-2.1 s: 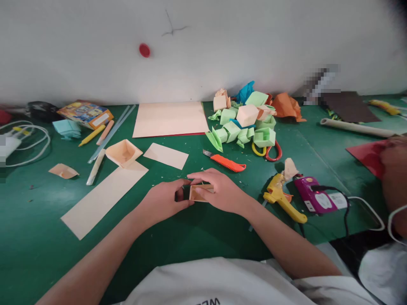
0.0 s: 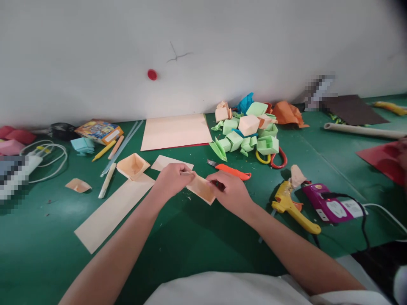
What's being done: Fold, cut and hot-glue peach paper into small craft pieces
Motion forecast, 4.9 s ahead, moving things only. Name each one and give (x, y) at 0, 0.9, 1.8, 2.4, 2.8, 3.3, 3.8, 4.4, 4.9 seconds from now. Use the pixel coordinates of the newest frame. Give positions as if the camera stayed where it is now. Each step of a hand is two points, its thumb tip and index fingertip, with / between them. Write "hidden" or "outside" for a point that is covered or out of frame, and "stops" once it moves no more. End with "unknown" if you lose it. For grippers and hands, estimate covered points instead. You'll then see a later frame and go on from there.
small peach paper box: (202, 188) (206, 188) (212, 192) (213, 182) (214, 184) (211, 189) (212, 196) (211, 189) (210, 192)
left hand: (194, 176)/(191, 180) (198, 180)/(202, 170) (206, 183)/(208, 177) (208, 183)/(200, 189) (206, 187)/(207, 189) (205, 186)/(202, 184) (206, 192)/(205, 191) (205, 185)/(205, 184) (204, 188)/(204, 190)
right hand: (211, 183)/(206, 185) (213, 182)/(206, 185) (211, 186)/(217, 188) (216, 179)/(222, 182) (217, 179)/(223, 182) (214, 187)/(220, 188) (213, 194)/(214, 193) (217, 186)/(219, 188) (218, 187)/(213, 188)

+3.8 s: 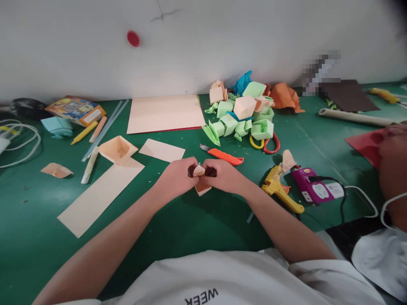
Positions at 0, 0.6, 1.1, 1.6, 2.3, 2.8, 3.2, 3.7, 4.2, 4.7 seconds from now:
left hand: (195, 177)/(195, 176) (195, 171)/(195, 169) (194, 173)/(194, 175) (192, 174)/(194, 176) (199, 171)/(198, 174) (200, 170)/(201, 174) (196, 174)/(203, 174) (202, 175)/(204, 178) (200, 177)/(197, 179) (195, 177)/(197, 183)
right hand: (203, 179)/(204, 178) (208, 171)/(209, 173) (209, 172)/(204, 173) (207, 174)/(202, 175) (210, 173)/(209, 174) (211, 173)/(208, 174) (211, 174)/(208, 175) (210, 174)/(207, 174) (204, 175)/(203, 174) (206, 176)/(205, 176)

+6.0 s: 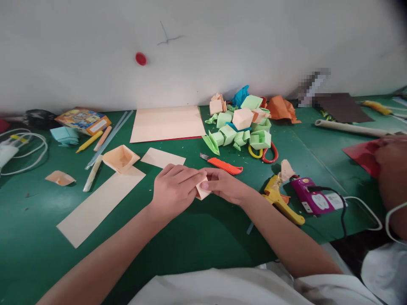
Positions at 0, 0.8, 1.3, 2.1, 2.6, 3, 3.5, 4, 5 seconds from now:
small peach paper box: (202, 189) (199, 185) (199, 184) (200, 180) (197, 180) (201, 174) (201, 175) (194, 181) (195, 186)
left hand: (196, 177)/(206, 178) (191, 173)/(196, 173) (189, 172)/(194, 174) (192, 173)/(198, 169) (190, 171)/(194, 172) (188, 167)/(196, 164) (191, 170)/(193, 171) (182, 178)/(188, 180) (195, 176)/(201, 173)
right hand: (200, 186)/(195, 179) (202, 185)/(194, 175) (204, 183)/(192, 176) (203, 176)/(193, 177) (201, 173)/(194, 177) (205, 166)/(191, 173) (204, 165)/(192, 176) (194, 179)/(185, 180) (195, 189)/(189, 177)

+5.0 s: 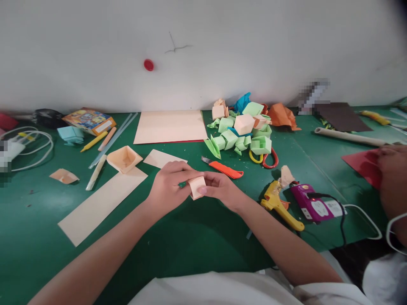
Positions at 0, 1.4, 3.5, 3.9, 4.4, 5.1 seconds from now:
small peach paper box: (197, 187) (193, 189) (178, 156) stops
long peach paper strip: (102, 205) (102, 205) (132, 219) (178, 229) (175, 205) (186, 192)
left hand: (197, 178)/(203, 175) (188, 182)/(196, 184) (114, 247)/(123, 242) (143, 228)/(162, 226) (150, 192)/(160, 189) (148, 207)/(172, 198)
right hand: (197, 191)/(191, 179) (197, 184)/(188, 192) (188, 144)/(187, 145) (204, 199)/(186, 187) (210, 198)/(205, 201) (215, 194)/(211, 197)

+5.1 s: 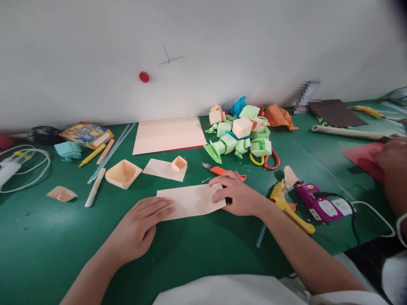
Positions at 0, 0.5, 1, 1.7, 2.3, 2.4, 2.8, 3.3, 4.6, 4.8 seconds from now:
left hand: (151, 221)/(175, 209) (167, 215)/(174, 203) (163, 208)/(176, 200) (192, 232)/(200, 214) (191, 233)/(200, 210) (191, 234)/(200, 210) (196, 244)/(201, 212) (201, 253)/(200, 212) (187, 251)/(187, 219) (170, 255)/(176, 224)
right hand: (219, 202)/(216, 206) (218, 198)/(215, 203) (218, 187)/(215, 193) (218, 188)/(214, 188) (217, 188)/(214, 179) (217, 188)/(214, 180) (216, 188)/(213, 180) (216, 186)/(213, 181) (199, 237)/(193, 203) (212, 231)/(205, 199)

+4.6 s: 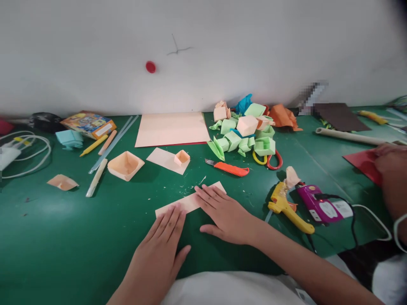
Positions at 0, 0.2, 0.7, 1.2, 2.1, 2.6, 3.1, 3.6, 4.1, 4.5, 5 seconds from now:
long peach paper strip: (190, 202) (189, 202) (188, 204) (198, 184) (191, 190) (191, 191) (189, 190) (191, 184) stops
left hand: (188, 243)/(189, 212) (171, 246)/(178, 216) (156, 234)/(159, 221) (190, 216)/(187, 214) (195, 230)/(194, 233) (192, 227)/(191, 232) (185, 211)/(192, 211) (186, 207)/(192, 205) (188, 207)/(191, 209) (191, 210)/(194, 212) (192, 213)/(197, 212)
right hand: (200, 230)/(195, 197) (213, 224)/(207, 193) (223, 216)/(214, 192) (196, 208)/(187, 200) (195, 227)/(190, 221) (192, 234)/(192, 227) (198, 214)/(198, 218) (201, 205)/(201, 208) (203, 205)/(202, 206) (206, 204)/(205, 207) (203, 212)/(203, 209)

